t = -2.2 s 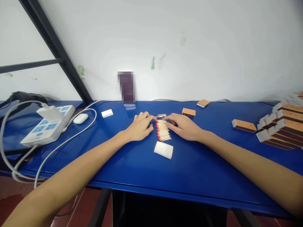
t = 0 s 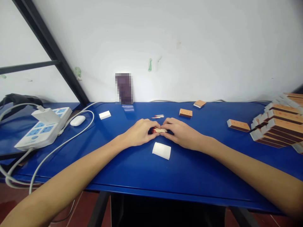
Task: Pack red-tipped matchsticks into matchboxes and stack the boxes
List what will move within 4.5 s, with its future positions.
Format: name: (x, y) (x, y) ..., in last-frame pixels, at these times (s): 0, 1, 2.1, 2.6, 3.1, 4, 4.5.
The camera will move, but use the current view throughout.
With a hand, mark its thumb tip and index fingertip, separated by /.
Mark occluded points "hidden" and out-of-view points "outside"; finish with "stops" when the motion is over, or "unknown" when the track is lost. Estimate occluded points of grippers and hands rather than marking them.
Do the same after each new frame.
bundle of red-tipped matchsticks: (160, 131) (159, 131) (162, 143) (162, 142) (163, 144) (163, 147) (164, 147)
left hand: (159, 134)/(161, 131) (158, 133)/(160, 132) (160, 148)/(162, 147) (157, 146)/(160, 144) (158, 147)/(163, 146) (163, 151)/(160, 145) (159, 151)/(161, 144)
right hand: (161, 133)/(158, 133) (160, 133)/(157, 134) (164, 146)/(172, 150) (164, 145)/(168, 144) (164, 147)/(166, 145) (165, 153)/(169, 149) (166, 146)/(165, 148)

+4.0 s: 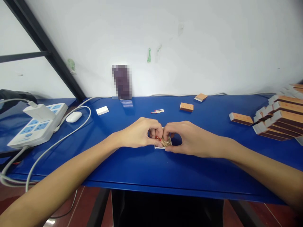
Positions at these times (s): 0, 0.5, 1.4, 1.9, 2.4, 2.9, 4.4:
left hand: (164, 147)/(160, 141) (159, 147)/(162, 139) (162, 150)/(154, 137) (162, 152)/(155, 138) (163, 151)/(151, 136) (162, 151)/(158, 143) (163, 150)/(160, 142)
right hand: (166, 148)/(169, 144) (166, 141)/(165, 143) (162, 145)/(162, 145) (162, 145)/(161, 143) (163, 146)/(161, 146) (163, 142)/(160, 145) (169, 140)/(170, 142)

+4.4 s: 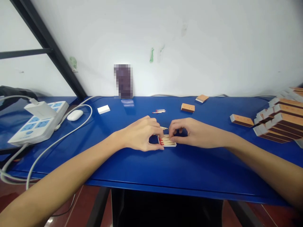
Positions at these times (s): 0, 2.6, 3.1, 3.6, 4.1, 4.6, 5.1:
small bunch of red-tipped matchsticks: (164, 128) (157, 127) (162, 129) (165, 130) (169, 130) (172, 128) (170, 140)
right hand: (171, 140)/(172, 142) (157, 130)/(161, 129) (163, 131)/(165, 131) (167, 131)/(168, 133) (173, 132)/(168, 132) (176, 130)/(171, 131) (170, 143)/(167, 144)

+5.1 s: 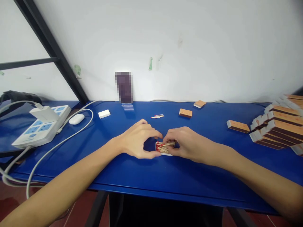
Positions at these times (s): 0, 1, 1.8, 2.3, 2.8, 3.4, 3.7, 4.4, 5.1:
bundle of red-tipped matchsticks: (164, 150) (164, 150) (165, 145) (166, 145) (166, 144) (165, 141) (163, 137) (159, 131) hidden
white matchbox inner tray: (164, 150) (164, 150) (165, 145) (166, 145) (166, 144) (165, 141) (163, 137) (159, 131) (161, 138)
orange and brown matchbox sleeve: (186, 113) (186, 113) (186, 113) (186, 113) (186, 113) (186, 113) (186, 114) (171, 132) (163, 137)
left hand: (160, 154)/(161, 141) (161, 153)/(159, 142) (161, 153)/(163, 142) (162, 151)/(165, 141) (162, 150)/(163, 142) (160, 145)/(162, 136) (159, 141)/(160, 135) (155, 135)/(157, 130) (162, 150)/(159, 131)
right hand: (167, 147)/(165, 149) (165, 144)/(164, 148) (166, 142)/(165, 139) (169, 139)/(167, 140) (169, 137)/(168, 139) (171, 128)/(167, 126) (185, 118)/(180, 113) (170, 136)/(164, 126) (161, 145)/(157, 137)

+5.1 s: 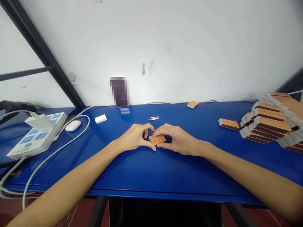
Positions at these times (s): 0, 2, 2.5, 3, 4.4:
orange and brown matchbox sleeve: (158, 139) (225, 117) (227, 118) (229, 118) hidden
left hand: (158, 151)/(154, 133) (105, 118)/(105, 112) (123, 118)/(124, 113) (129, 121)/(126, 114) unknown
right hand: (157, 147)/(153, 139) (225, 122)/(214, 116) (189, 126)/(180, 117) (178, 114)/(176, 108) unknown

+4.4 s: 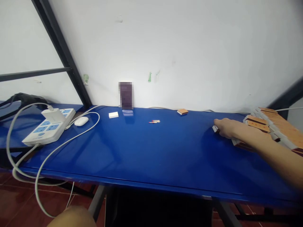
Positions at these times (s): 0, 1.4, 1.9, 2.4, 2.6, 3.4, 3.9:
white matchbox inner tray: hidden hidden (167, 126) (160, 125) (160, 125) (154, 129) (153, 131)
orange and brown matchbox sleeve: hidden (183, 124) (172, 126) (165, 125) (164, 124) (160, 129) (159, 131)

